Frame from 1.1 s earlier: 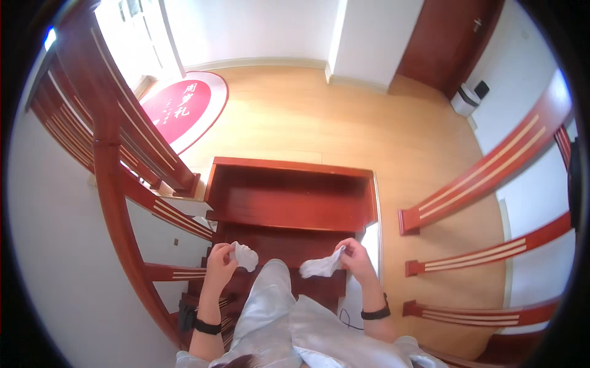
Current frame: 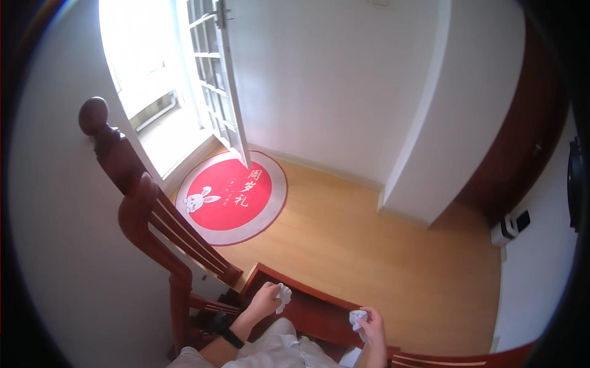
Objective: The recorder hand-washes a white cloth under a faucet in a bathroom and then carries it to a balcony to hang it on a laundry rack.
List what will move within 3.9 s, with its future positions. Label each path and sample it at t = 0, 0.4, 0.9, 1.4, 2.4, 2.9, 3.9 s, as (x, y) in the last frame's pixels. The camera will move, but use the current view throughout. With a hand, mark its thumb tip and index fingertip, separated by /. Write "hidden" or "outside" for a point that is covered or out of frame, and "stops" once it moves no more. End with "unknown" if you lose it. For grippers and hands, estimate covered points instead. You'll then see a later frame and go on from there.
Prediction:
small white sock: (283, 296) (252, 245) (237, 150) (234, 90) (146, 61) (140, 64) (129, 62)
small white sock: (359, 322) (312, 259) (288, 138) (296, 79) (152, 62) (141, 64) (131, 61)
left hand: (279, 300)/(280, 291) (252, 250)/(251, 240) (235, 150)/(235, 145) (233, 89)/(233, 90) (145, 62)/(145, 61) (140, 64)/(139, 63) (129, 62)/(129, 61)
right hand: (357, 321)/(361, 311) (322, 254)/(322, 250) (297, 135)/(295, 134) (299, 76)/(297, 77) (154, 61)/(153, 61) (139, 64)/(141, 65) (130, 60)/(131, 61)

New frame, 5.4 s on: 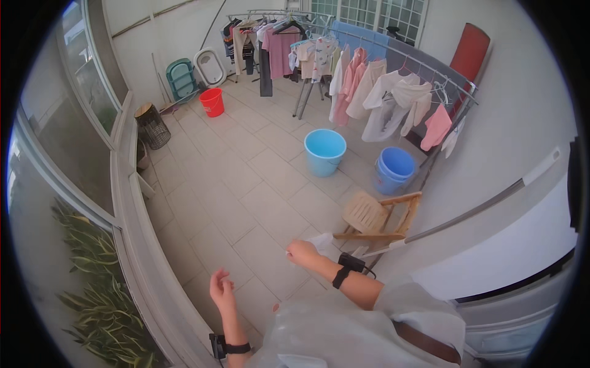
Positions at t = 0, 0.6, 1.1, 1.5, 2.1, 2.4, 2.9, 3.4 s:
small white sock: hidden (231, 126) (231, 73) (232, 53) (263, 34) (274, 32) (287, 29) (294, 31)
small white sock: (320, 243) (267, 114) (249, 70) (241, 51) (267, 36) (276, 31) hidden hidden
left hand: (225, 281)/(220, 269) (232, 128)/(231, 121) (230, 79)/(231, 76) (231, 53)/(231, 52) (264, 34)/(266, 32) (275, 31)/(276, 31) (289, 28)/(289, 29) (296, 31)/(296, 31)
right hand: (290, 255)/(294, 254) (233, 121)/(236, 126) (232, 75)/(234, 78) (243, 51)/(244, 51) (267, 36)/(267, 35) (277, 31)/(277, 30) (306, 24)/(308, 25) (323, 28)/(327, 28)

